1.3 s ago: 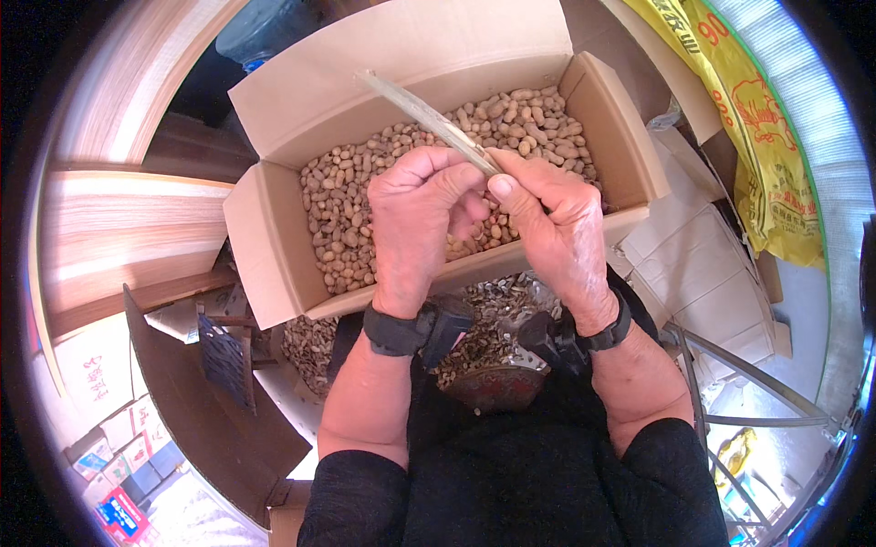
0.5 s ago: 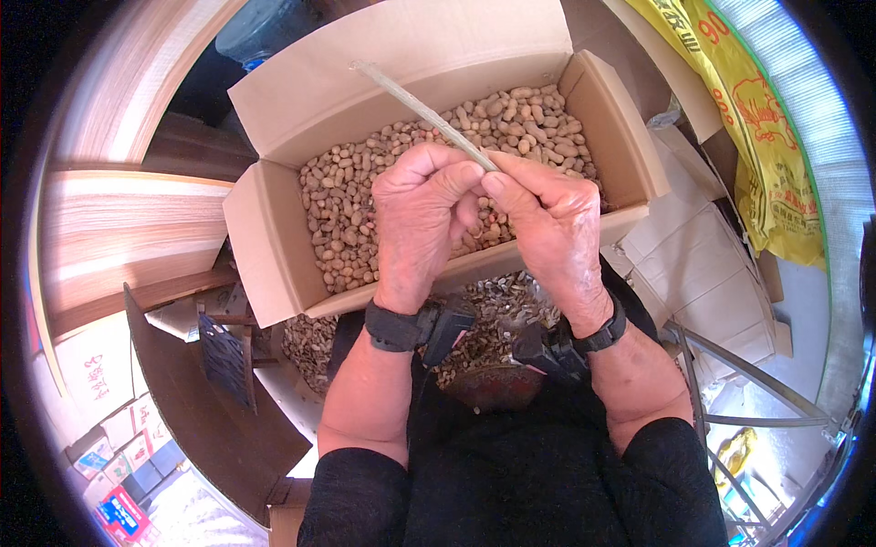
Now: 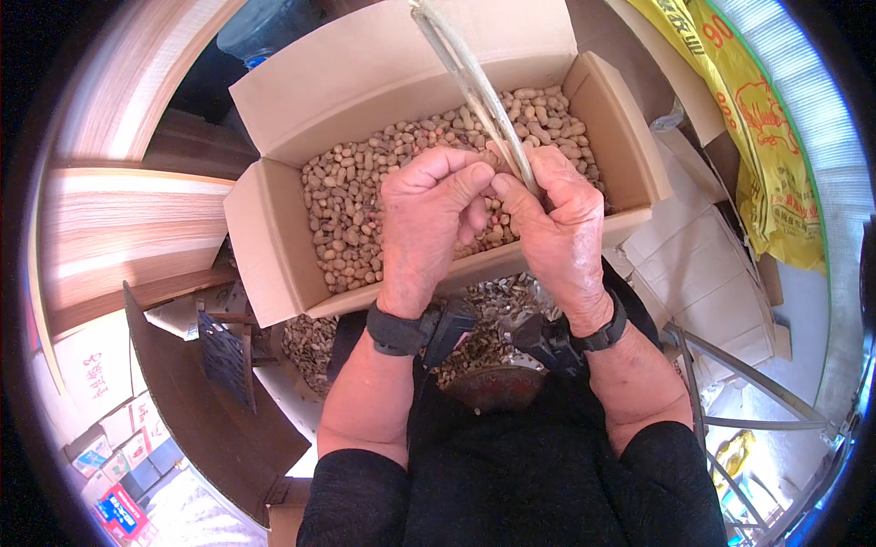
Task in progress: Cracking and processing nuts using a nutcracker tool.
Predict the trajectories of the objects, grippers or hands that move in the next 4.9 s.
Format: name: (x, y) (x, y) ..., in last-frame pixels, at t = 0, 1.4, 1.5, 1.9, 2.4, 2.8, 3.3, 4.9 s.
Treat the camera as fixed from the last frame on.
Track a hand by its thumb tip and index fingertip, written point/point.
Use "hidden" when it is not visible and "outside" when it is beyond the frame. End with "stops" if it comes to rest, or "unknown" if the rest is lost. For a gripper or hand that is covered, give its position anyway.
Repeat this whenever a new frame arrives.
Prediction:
bent bamboo nutcracker tongs: (501, 120) (537, 122) (552, 114) (586, 112) (492, 152) (521, 131) (494, 124) (461, 140)
peanut pod: (494, 164) (461, 154) (461, 158) hidden hidden hidden hidden hidden
peanut pod: hidden hidden hidden hidden (482, 184) (497, 168) (480, 158) (478, 163)
left hand: (485, 164)/(486, 166) (454, 158)/(458, 152) (449, 154)/(459, 150) (507, 180)/(522, 173) (415, 132)/(508, 133) (478, 168)/(487, 160) (466, 158)/(473, 148) (468, 166)/(464, 152)
right hand: (502, 181)/(499, 152) (502, 173)/(507, 170) (513, 163)/(516, 164) (547, 143)/(548, 145) (496, 192)/(495, 171) (504, 182)/(511, 168) (512, 171)/(515, 142) (489, 186)/(490, 162)

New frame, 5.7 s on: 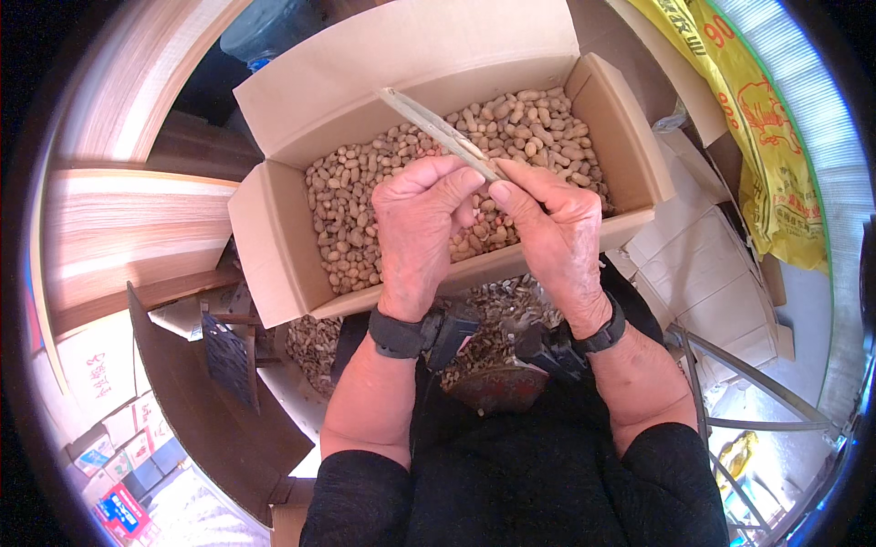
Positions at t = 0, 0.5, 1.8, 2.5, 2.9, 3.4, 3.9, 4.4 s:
bent bamboo nutcracker tongs: (465, 150) (475, 150) (549, 146) (555, 152) (555, 152) (552, 153) (554, 151) (536, 163)
left hand: (472, 171)/(475, 162) (467, 168)/(471, 165) (480, 173)/(489, 171) (481, 173)/(489, 175) (475, 168)/(488, 174) (471, 166)/(480, 163) (485, 173)/(484, 166) (483, 172)/(487, 172)

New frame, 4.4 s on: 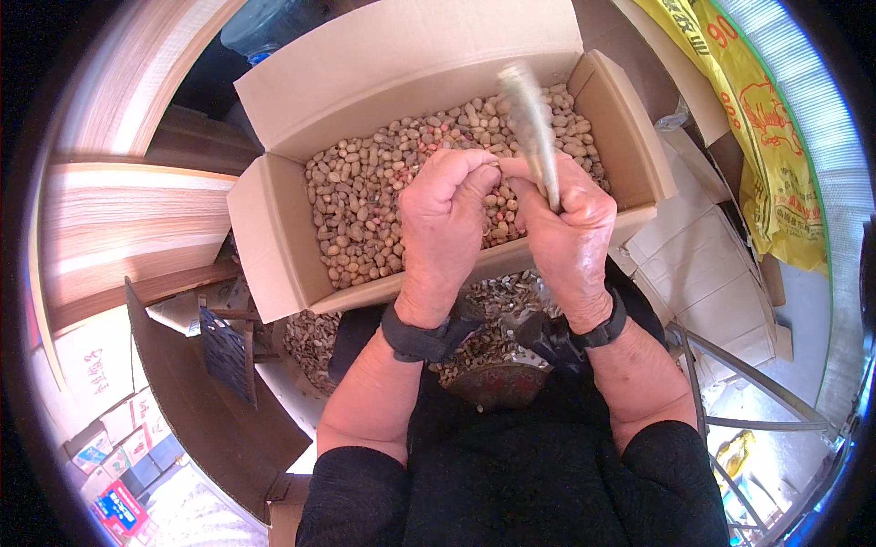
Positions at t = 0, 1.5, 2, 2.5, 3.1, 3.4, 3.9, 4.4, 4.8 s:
bent bamboo nutcracker tongs: (541, 157) (557, 155) (514, 142) (485, 157) (491, 160) (486, 157) (533, 156) (530, 156) (567, 156)
peanut pod: hidden (506, 168) (490, 160) (499, 164) (513, 171) (507, 169) (511, 170) (504, 177) (491, 167)
left hand: (488, 166)/(492, 166) (503, 177)/(506, 153) (481, 164)/(483, 154) (487, 168)/(487, 162) (504, 178)/(508, 155) (497, 175)/(498, 149) (499, 171)/(506, 154) (490, 173)/(504, 170) (481, 163)/(492, 156)
right hand: (515, 181)/(511, 170) (523, 165)/(508, 166) (521, 168)/(535, 138) (501, 184)/(517, 145) (516, 193)/(514, 162) (511, 189)/(515, 161) (521, 189)/(520, 157) (508, 194)/(511, 169) (519, 184)/(527, 170)

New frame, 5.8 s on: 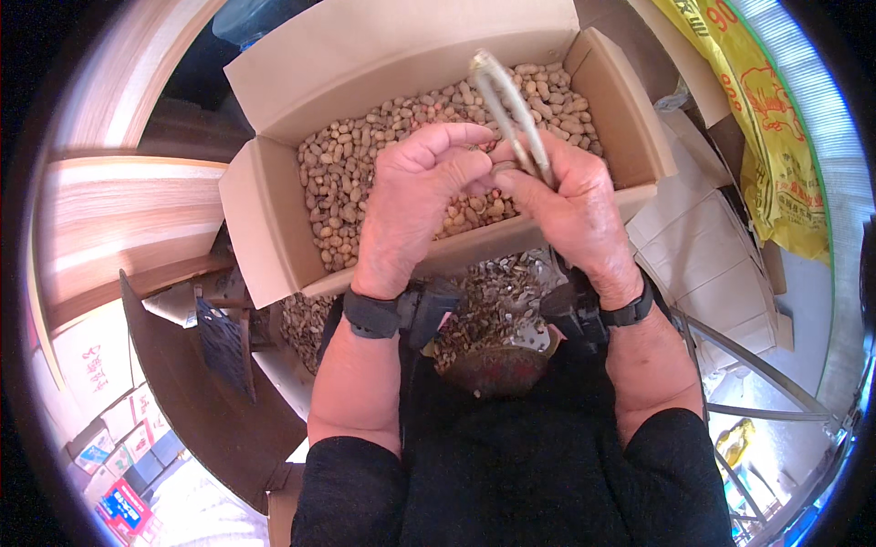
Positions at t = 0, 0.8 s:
bent bamboo nutcracker tongs: (527, 145) (507, 184)
left hand: (482, 157)/(490, 138) (472, 143)/(486, 136)
right hand: (505, 178)/(503, 160) (498, 220)/(493, 211)

